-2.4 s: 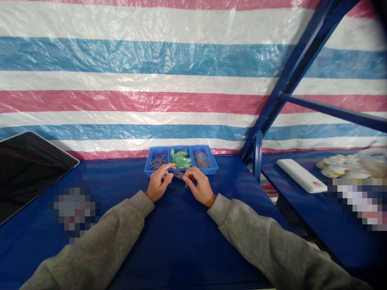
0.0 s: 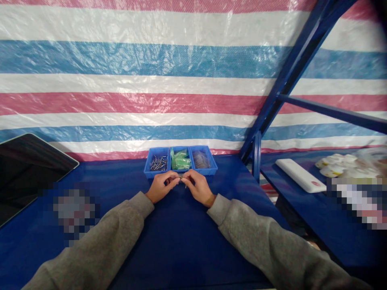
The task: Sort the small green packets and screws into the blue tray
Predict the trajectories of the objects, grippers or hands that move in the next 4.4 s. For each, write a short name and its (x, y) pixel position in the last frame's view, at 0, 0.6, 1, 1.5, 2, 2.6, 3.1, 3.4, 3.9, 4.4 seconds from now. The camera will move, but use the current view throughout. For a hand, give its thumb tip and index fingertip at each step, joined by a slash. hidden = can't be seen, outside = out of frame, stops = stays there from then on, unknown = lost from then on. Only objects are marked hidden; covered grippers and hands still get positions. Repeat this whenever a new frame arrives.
small clear plastic bag: (180, 180) (181, 180) (181, 180) (181, 180) (181, 180) (199, 160) hidden hidden hidden hidden
small metal screw: hidden hidden hidden hidden hidden (184, 187) (184, 187) (180, 183) (180, 179) (181, 176)
right hand: (183, 180)/(184, 183) (184, 179)/(185, 183) (183, 181)/(184, 185) (184, 179)/(183, 183) (186, 178)/(185, 183) (202, 158)/(202, 156) (187, 186)/(186, 185) (184, 183)/(185, 182) (182, 181)/(183, 181) (186, 176)/(184, 179)

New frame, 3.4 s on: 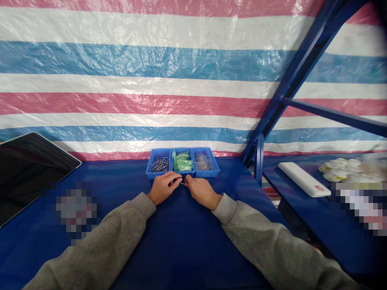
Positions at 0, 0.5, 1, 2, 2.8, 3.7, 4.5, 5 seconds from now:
right hand: (186, 184)/(187, 183) (184, 181)/(185, 181) (188, 176)/(186, 180) (188, 178)/(185, 179) (187, 179)/(185, 184) (190, 176)/(189, 185) (188, 179)/(185, 185) (187, 181)/(183, 184)

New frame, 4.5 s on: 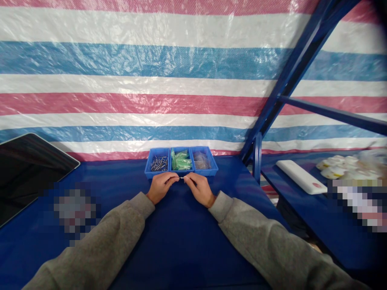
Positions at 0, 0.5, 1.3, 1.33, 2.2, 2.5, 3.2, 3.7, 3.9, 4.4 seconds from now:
right hand: (186, 178)/(184, 185) (185, 180)/(182, 183) (187, 178)/(186, 185) (188, 178)/(186, 185) (187, 177)/(184, 181) (185, 179)/(183, 182) (186, 178)/(186, 185) (188, 177)/(186, 182) (185, 179)/(183, 177) (186, 178)/(183, 180)

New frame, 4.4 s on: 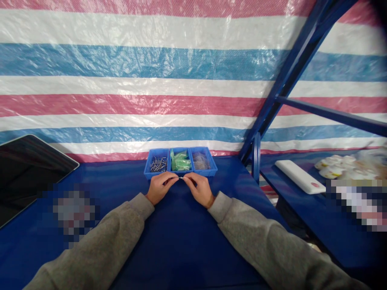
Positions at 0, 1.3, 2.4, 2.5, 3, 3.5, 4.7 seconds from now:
small metal screw: hidden hidden (192, 179) (192, 179) (187, 182) (183, 182) (181, 178)
left hand: (177, 180)/(179, 179) (177, 180)/(179, 177) (167, 171)/(172, 169) (170, 175)/(175, 174) (172, 179)/(178, 181) (172, 178)/(178, 179) (177, 179)/(179, 178)
right hand: (186, 178)/(182, 181) (185, 179)/(182, 182) (196, 176)/(197, 178) (197, 179)/(197, 179) (190, 183)/(191, 183) (186, 184)/(187, 184) (184, 179)/(183, 179)

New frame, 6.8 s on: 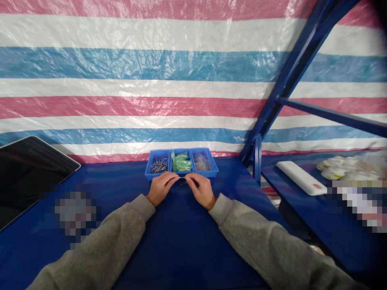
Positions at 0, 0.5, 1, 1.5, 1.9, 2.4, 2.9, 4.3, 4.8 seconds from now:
right hand: (188, 179)/(184, 180) (186, 181)/(182, 181) (185, 184)/(182, 188) (185, 180)/(186, 187) (187, 178)/(188, 186) (187, 178)/(188, 186) (188, 178)/(188, 186) (187, 179)/(183, 181) (187, 179)/(183, 181)

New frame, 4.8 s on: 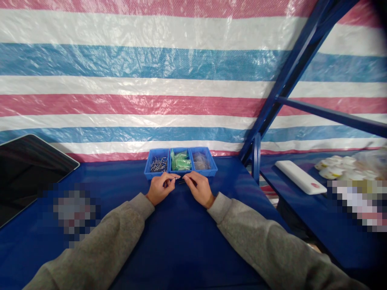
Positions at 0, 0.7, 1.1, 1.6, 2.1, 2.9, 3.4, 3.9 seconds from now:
left hand: (175, 181)/(176, 180) (176, 180)/(181, 177) (177, 180)/(180, 175) (177, 180)/(178, 180) (174, 179)/(178, 175) (164, 169)/(168, 165) (174, 179)/(180, 179) (179, 181)/(180, 180)

